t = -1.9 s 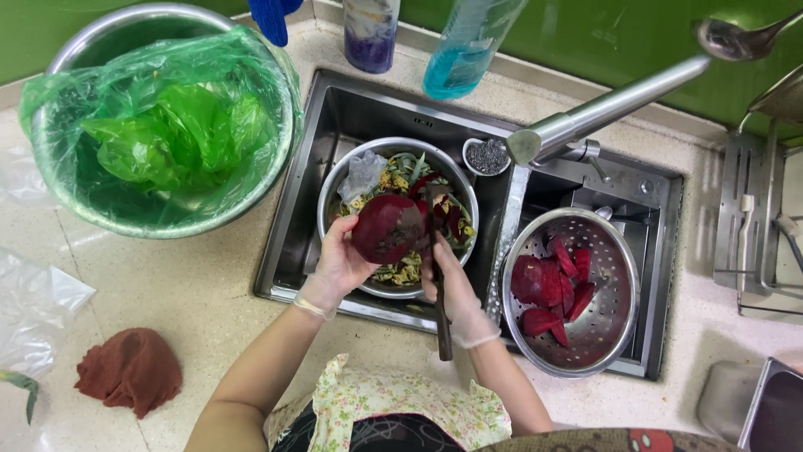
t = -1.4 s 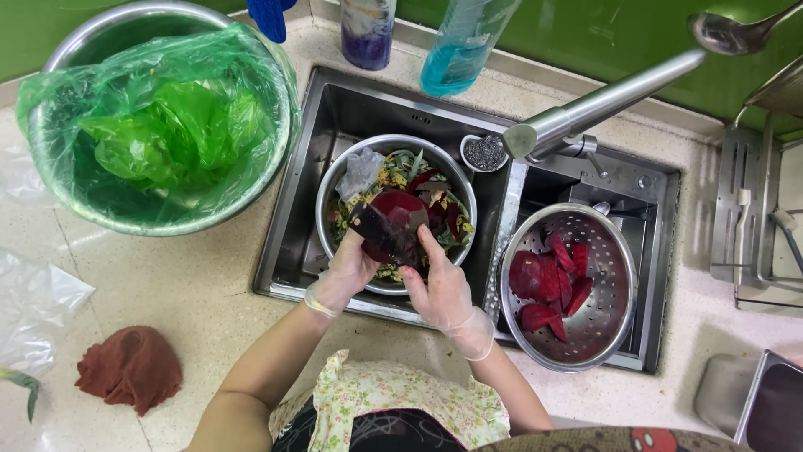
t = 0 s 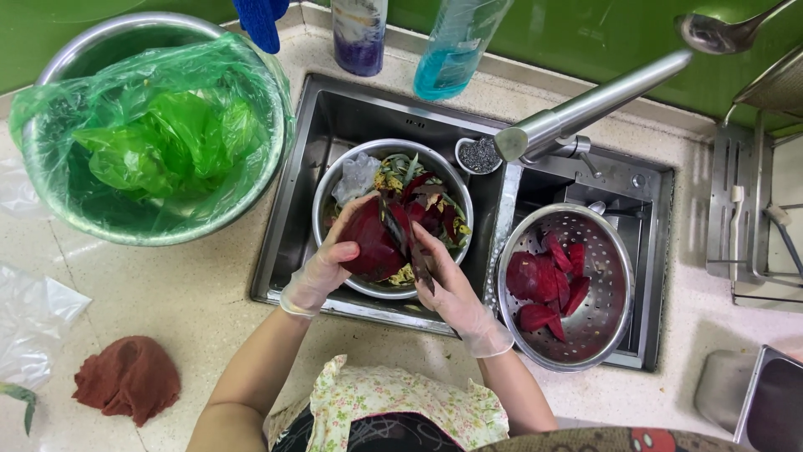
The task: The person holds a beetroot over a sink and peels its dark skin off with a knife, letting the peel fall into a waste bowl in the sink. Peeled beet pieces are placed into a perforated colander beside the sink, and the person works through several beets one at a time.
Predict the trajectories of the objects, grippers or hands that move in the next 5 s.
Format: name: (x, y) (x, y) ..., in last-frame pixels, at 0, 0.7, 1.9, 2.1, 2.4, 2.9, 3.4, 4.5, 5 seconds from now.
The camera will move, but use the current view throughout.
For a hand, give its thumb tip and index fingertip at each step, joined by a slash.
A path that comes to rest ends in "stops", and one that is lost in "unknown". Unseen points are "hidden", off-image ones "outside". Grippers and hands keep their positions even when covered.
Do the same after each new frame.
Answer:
dark-bladed knife: (412, 249) (411, 247) (383, 227) (405, 246) (405, 233) (442, 250) (392, 255) (399, 221) (436, 257)
beetroot: (373, 239) (376, 253) (377, 235) (370, 237) (376, 245) (391, 245) (383, 228) (370, 232) (394, 230)
left hand: (353, 245)/(375, 195) (347, 252)/(387, 210) (355, 226)/(367, 197) (341, 226)/(369, 198) (348, 236)/(382, 207) (383, 270)/(402, 216) (364, 220)/(373, 197) (380, 241)/(356, 200) (351, 209)/(389, 206)
right hand: (418, 279)/(413, 230) (418, 266)/(408, 224) (398, 263)/(410, 223) (406, 274)/(413, 223) (413, 262)/(414, 223) (461, 241)/(427, 255) (406, 284)/(434, 225) (408, 254)/(422, 222) (447, 249)/(426, 221)

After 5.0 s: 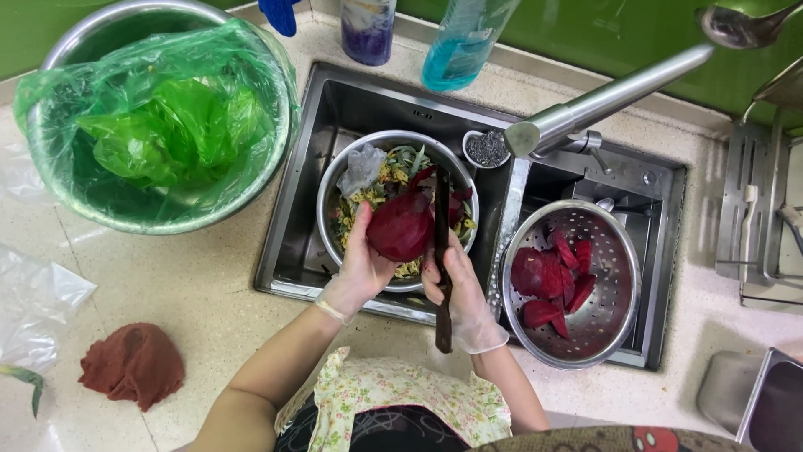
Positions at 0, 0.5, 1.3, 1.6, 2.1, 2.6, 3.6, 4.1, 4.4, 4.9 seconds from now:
dark-bladed knife: (442, 257) (449, 262) (426, 260) (420, 253) (451, 276) (440, 308) (412, 249) (410, 249) (426, 275) (415, 259)
left hand: (357, 207)/(395, 204) (350, 198)/(406, 202) (399, 248)/(392, 197) (413, 269)/(412, 205) (402, 249)/(398, 209) (400, 235)/(411, 200) (388, 230)/(408, 210) (383, 230)/(404, 209) (379, 215)/(401, 207) (375, 221)/(398, 212)
right hand: (453, 249)/(432, 221) (451, 239)/(446, 215) (437, 296)/(455, 238) (427, 284)/(444, 232) (460, 275)/(444, 234) (437, 290)/(442, 239) (416, 262)/(425, 225) (414, 264)/(423, 228) (419, 258)/(424, 229) (411, 263)/(424, 225)

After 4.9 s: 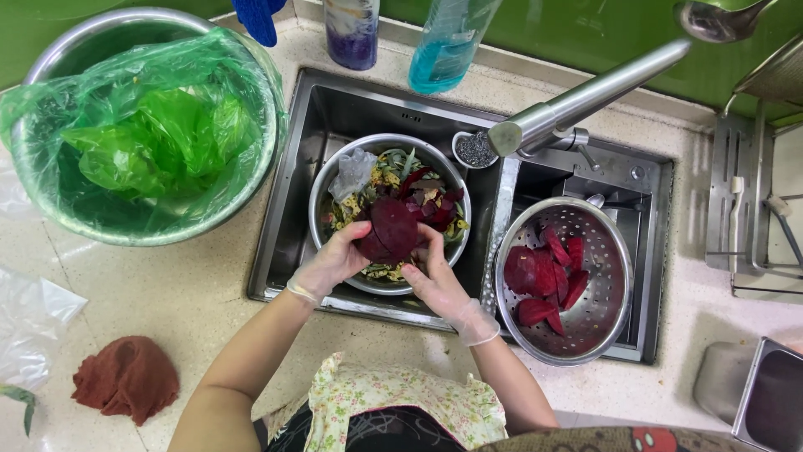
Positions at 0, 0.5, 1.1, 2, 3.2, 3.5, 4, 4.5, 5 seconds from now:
dark-bladed knife: (408, 261) (407, 272) (420, 298) (405, 258) (432, 304) (390, 251) (398, 246) (397, 263) (400, 253)
left hand: (367, 225)/(390, 215) (369, 228)/(386, 224) (380, 240)/(389, 194) (382, 244)/(395, 204) (364, 198)/(380, 198) (377, 213)/(385, 200) (375, 218)/(379, 200) (383, 236)/(385, 198) (388, 245)/(379, 208)
right hand: (404, 266)/(416, 227) (403, 261)/(402, 230) (412, 294)/(417, 234) (401, 267)/(402, 227) (419, 265)/(419, 228) (398, 281)/(419, 227) (406, 272)/(417, 228) (406, 294)/(418, 233) (405, 283)/(428, 232)

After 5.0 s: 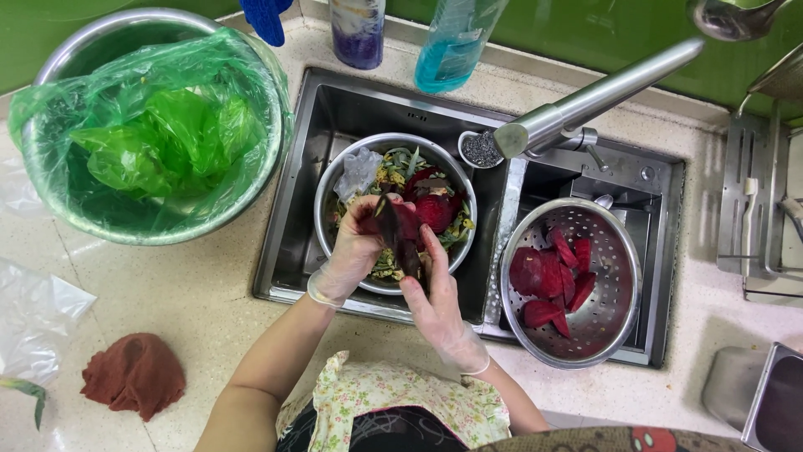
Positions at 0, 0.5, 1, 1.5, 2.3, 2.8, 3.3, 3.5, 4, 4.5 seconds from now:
dark-bladed knife: (401, 249) (433, 262) (395, 256) (387, 254) (442, 275) (405, 238) (420, 240) (389, 248) (444, 258) (438, 275)
beetroot: (397, 222) (387, 226) (390, 207) (394, 215) (389, 228) (389, 238) (390, 227) (402, 225) (382, 218) (422, 229)
left hand: (390, 241)/(381, 203) (392, 238)/(386, 205) (382, 204)/(379, 189) (394, 212)/(393, 191) (383, 208)/(395, 203) (387, 215)/(397, 204) (385, 208)/(396, 202) (390, 212)/(404, 204) (379, 213)/(380, 192) (418, 218)/(416, 199)
right hand: (406, 279)/(430, 227) (439, 250)/(425, 232) (408, 287)/(434, 226) (402, 282)/(434, 221) (436, 261)/(435, 221) (416, 269)/(421, 229) (422, 269)/(444, 220) (402, 279)/(419, 227) (450, 240)/(452, 209) (441, 299)/(448, 252)

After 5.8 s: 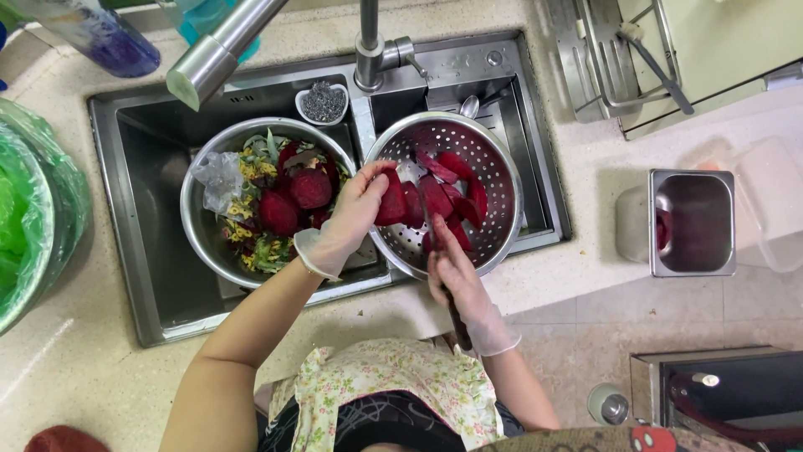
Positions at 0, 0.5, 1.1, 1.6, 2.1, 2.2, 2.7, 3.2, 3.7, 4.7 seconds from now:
dark-bladed knife: (439, 257) (420, 240) (460, 227) (470, 246) (515, 233) (534, 235) (526, 240) (423, 239) (413, 240) (392, 201)
beetroot: (393, 198) (407, 202) (423, 196) (433, 189) hidden hidden hidden hidden hidden hidden
peeled beetroot chunk: (420, 198) (420, 198) (420, 198) (420, 198) (420, 198) (420, 198) (470, 213) (429, 211) (421, 209) (419, 219)
left hand: (384, 177)/(394, 168) (384, 191)/(406, 168) (425, 169)/(425, 160) (411, 193)/(410, 168) (453, 199)/(463, 175) (467, 211)/(492, 189) (460, 236)/(483, 201) (434, 189)/(443, 181) (381, 162)/(429, 174) (366, 173)/(420, 192)
right hand: (442, 262)/(437, 221) (420, 257)/(434, 207) (452, 224)/(456, 205) (476, 227)/(460, 219) (536, 224)/(517, 201) (557, 224)/(538, 203) (543, 231)/(528, 206) (434, 273)/(449, 211) (424, 273)/(448, 208) (405, 240)/(416, 197)

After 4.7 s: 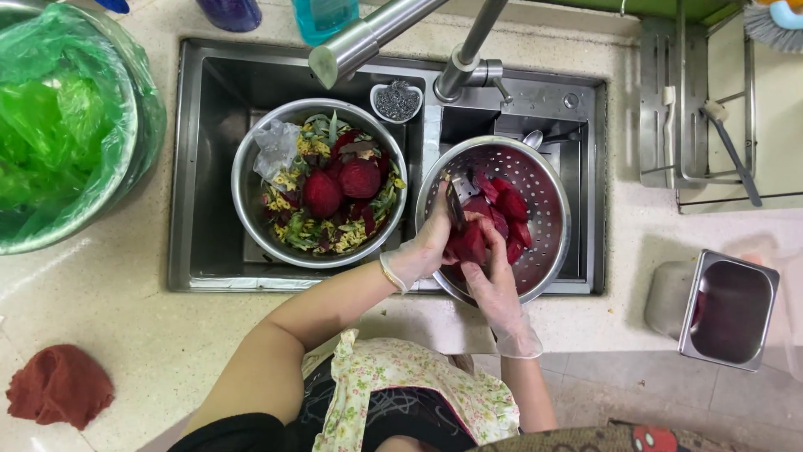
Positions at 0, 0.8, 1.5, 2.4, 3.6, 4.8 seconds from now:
dark-bladed knife: (459, 220) (494, 294) (425, 252) (369, 248) (379, 260) (476, 239)
beetroot half: (359, 178) (366, 179) (352, 208) (330, 224) (365, 196) (456, 255)
left hand: (438, 185)/(482, 216) (370, 207)/(367, 150) (324, 238)/(353, 172) (303, 252)/(324, 184) (350, 196)/(340, 172) (461, 231)/(479, 229)
right hand: (464, 261)/(483, 222) (488, 252)/(489, 239) (427, 255)/(426, 218) (356, 219)/(370, 177) (378, 287)/(388, 236) (480, 283)/(505, 240)

